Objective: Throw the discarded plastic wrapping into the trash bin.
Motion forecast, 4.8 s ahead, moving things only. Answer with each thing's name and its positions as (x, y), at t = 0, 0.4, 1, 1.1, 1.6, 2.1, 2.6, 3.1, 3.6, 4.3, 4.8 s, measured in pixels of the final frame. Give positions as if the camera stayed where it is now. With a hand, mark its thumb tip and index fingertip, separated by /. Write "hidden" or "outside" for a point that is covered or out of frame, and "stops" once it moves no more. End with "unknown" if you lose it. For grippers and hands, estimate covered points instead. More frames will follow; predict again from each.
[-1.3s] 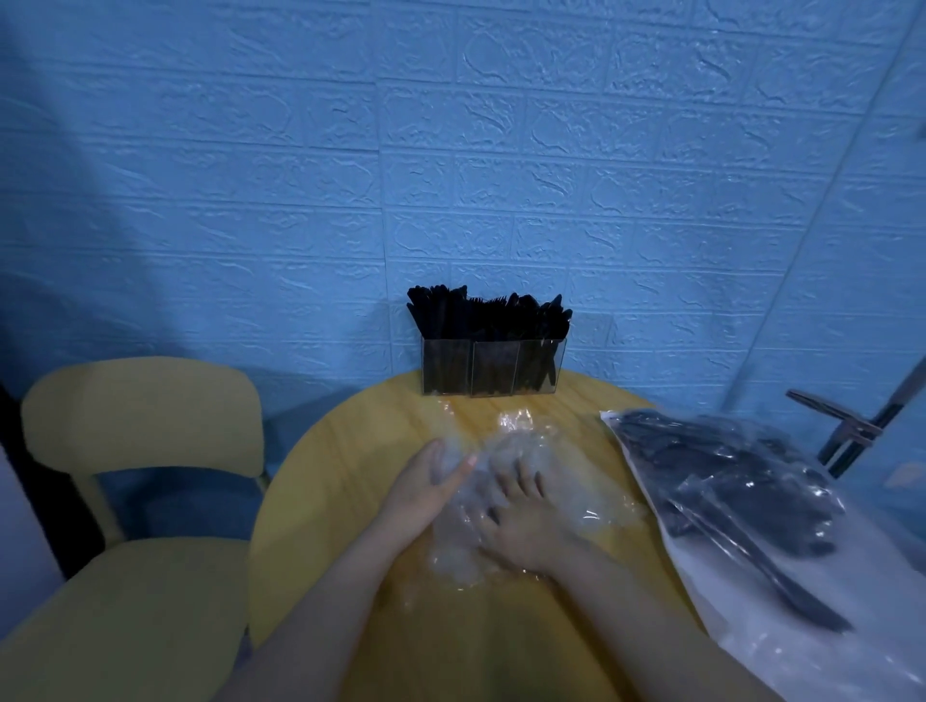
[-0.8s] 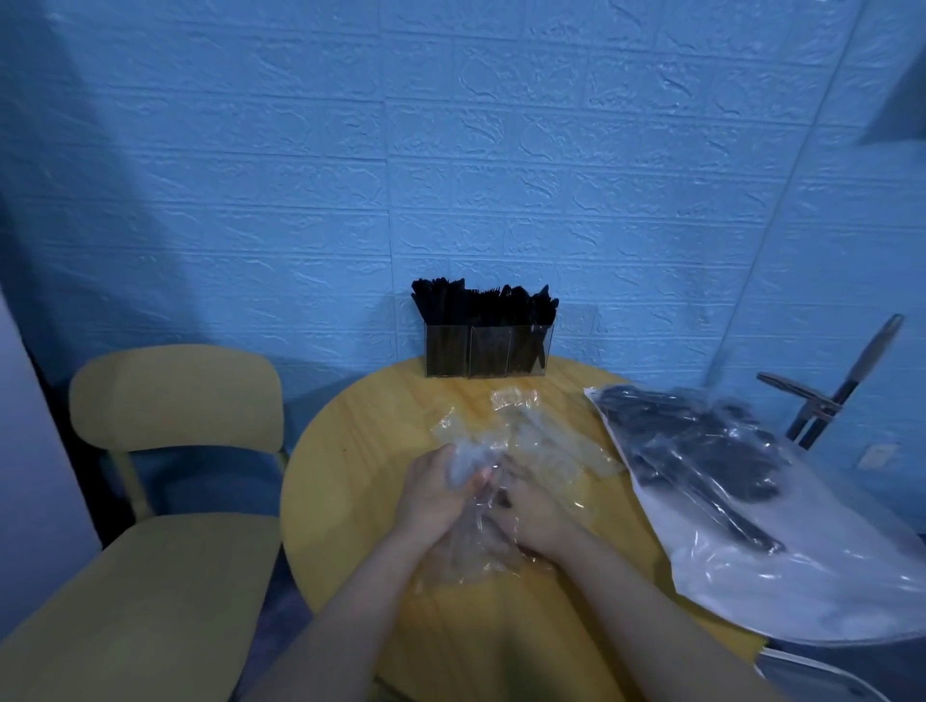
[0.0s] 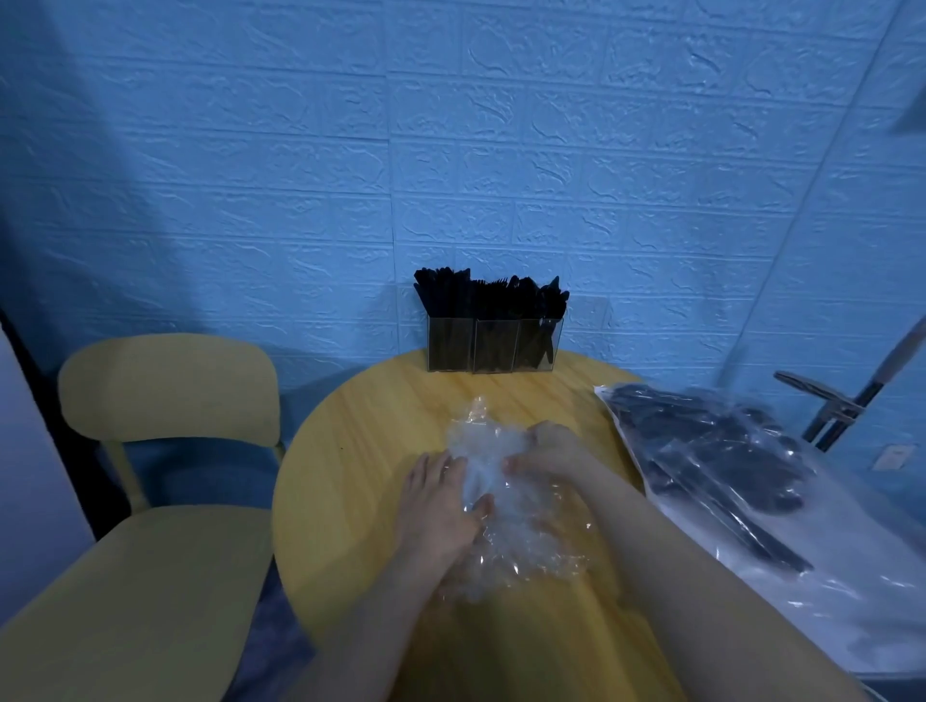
clear plastic wrappers: (506, 504) (484, 510) (459, 511) (458, 510) (477, 532) (504, 555) (485, 550) (499, 524) (499, 537) (510, 544) (501, 560)
left hand: (486, 484)/(460, 444) (481, 495)/(462, 458) (456, 477)/(437, 432) (451, 480)/(432, 426) (483, 565)/(499, 473) (509, 566)/(518, 502) (487, 543)/(488, 497) (467, 512)/(480, 504) (517, 537)/(503, 496) (483, 556)/(512, 515) (476, 567)/(493, 519)
right hand: (503, 459)/(524, 450) (455, 497)/(481, 468) (423, 563)/(465, 473) (424, 564)/(461, 474) (491, 572)/(473, 496) (529, 586)/(508, 520) (524, 557)/(514, 528) (529, 537)/(526, 505) (519, 531)/(477, 559) (512, 580)/(509, 498) (517, 592)/(514, 543)

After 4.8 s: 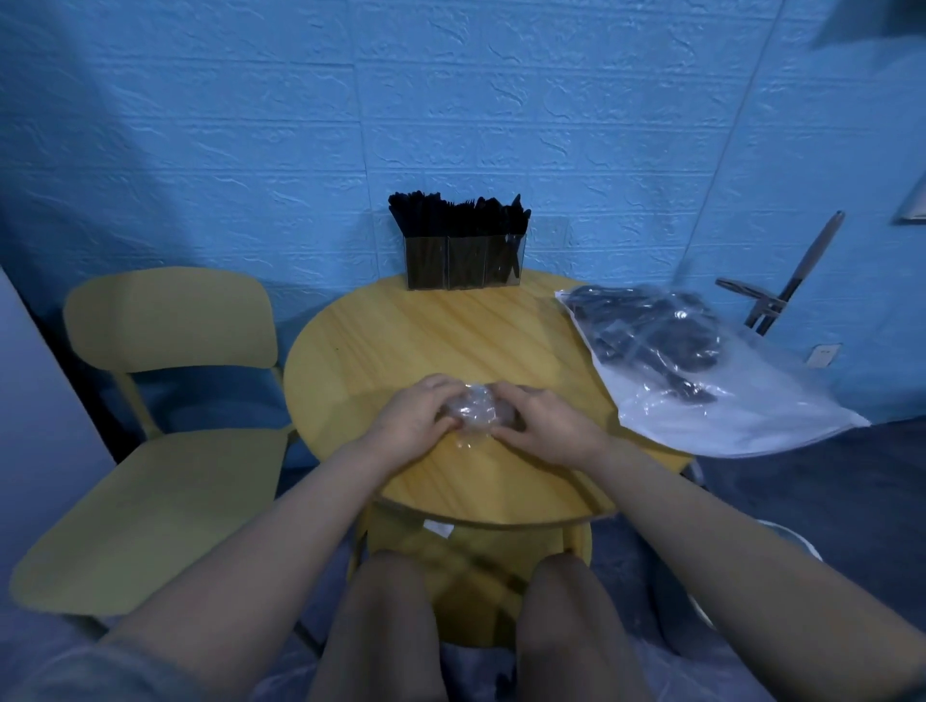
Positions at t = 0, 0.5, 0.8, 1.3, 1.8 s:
clear plastic wrappers: (476, 408) (801, 531) (877, 615) (785, 599) (753, 583)
grey trash bin swing lid: (705, 448) (705, 448) (705, 448) (705, 448) (780, 523)
left hand: (456, 415)/(468, 382) (761, 522)/(815, 503) (849, 599)/(884, 596) (761, 603)/(787, 598) (734, 598)/(772, 586)
right hand: (488, 427)/(486, 395) (812, 544)/(813, 504) (882, 636)/(880, 598) (808, 650)/(791, 606) (768, 612)/(763, 588)

